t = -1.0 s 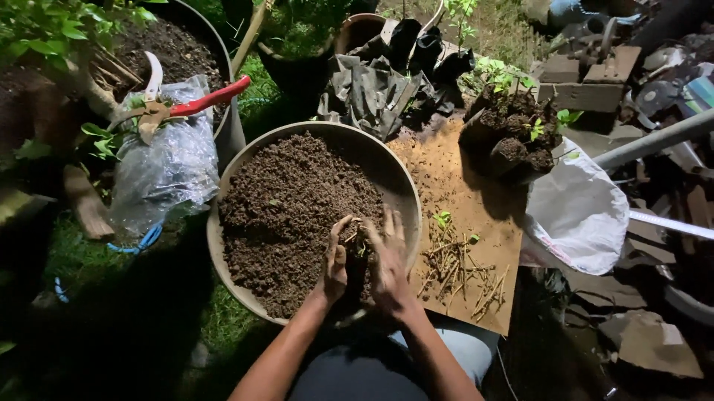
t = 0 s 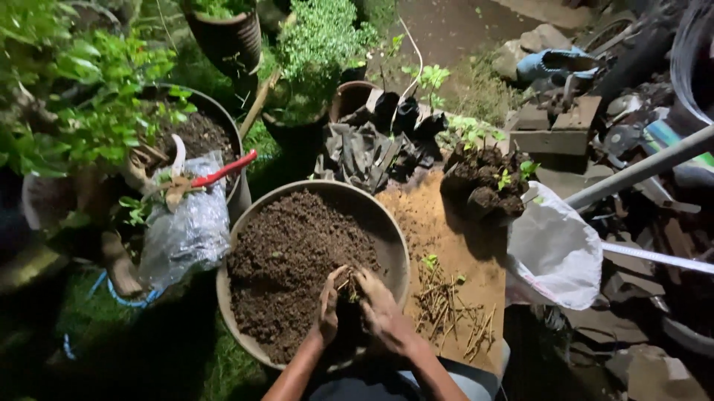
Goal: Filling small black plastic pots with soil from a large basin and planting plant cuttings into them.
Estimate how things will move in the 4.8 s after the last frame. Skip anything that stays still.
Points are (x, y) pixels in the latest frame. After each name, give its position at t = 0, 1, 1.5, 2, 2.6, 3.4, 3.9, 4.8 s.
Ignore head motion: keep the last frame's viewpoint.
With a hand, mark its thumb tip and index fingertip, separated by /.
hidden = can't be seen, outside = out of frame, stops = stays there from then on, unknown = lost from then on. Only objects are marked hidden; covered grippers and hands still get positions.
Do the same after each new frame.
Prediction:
left hand: (334, 292)/(345, 268) (338, 291)/(352, 279) (331, 290)/(351, 278) (319, 294)/(350, 268) (328, 297)/(347, 275) (370, 310)/(347, 278) stops
right hand: (364, 302)/(358, 273) (367, 306)/(359, 277) (361, 310)/(364, 276) (362, 322)/(358, 265) (365, 320)/(360, 279) (355, 248)/(348, 240) (383, 290)/(381, 296) (369, 286)/(358, 280)

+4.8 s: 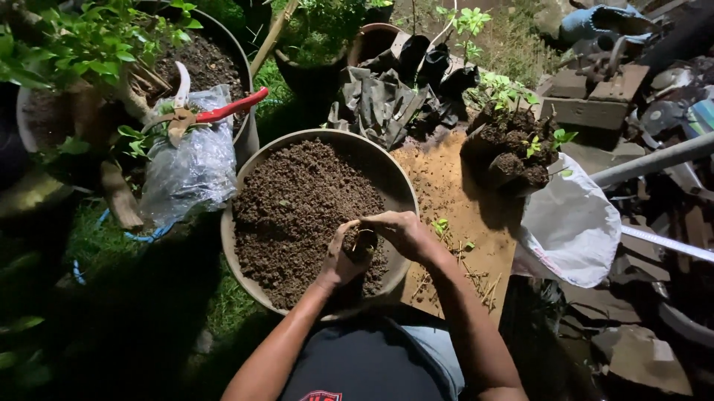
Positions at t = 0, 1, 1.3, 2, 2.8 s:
left hand: (367, 254)/(355, 219) (354, 223)/(361, 224) (340, 216)/(360, 221) (320, 220)/(360, 218) (340, 221)/(362, 218)
right hand: (376, 231)/(365, 224) (368, 214)/(358, 208) (357, 222)/(356, 202) (372, 267)/(373, 267) (368, 239)/(355, 198)

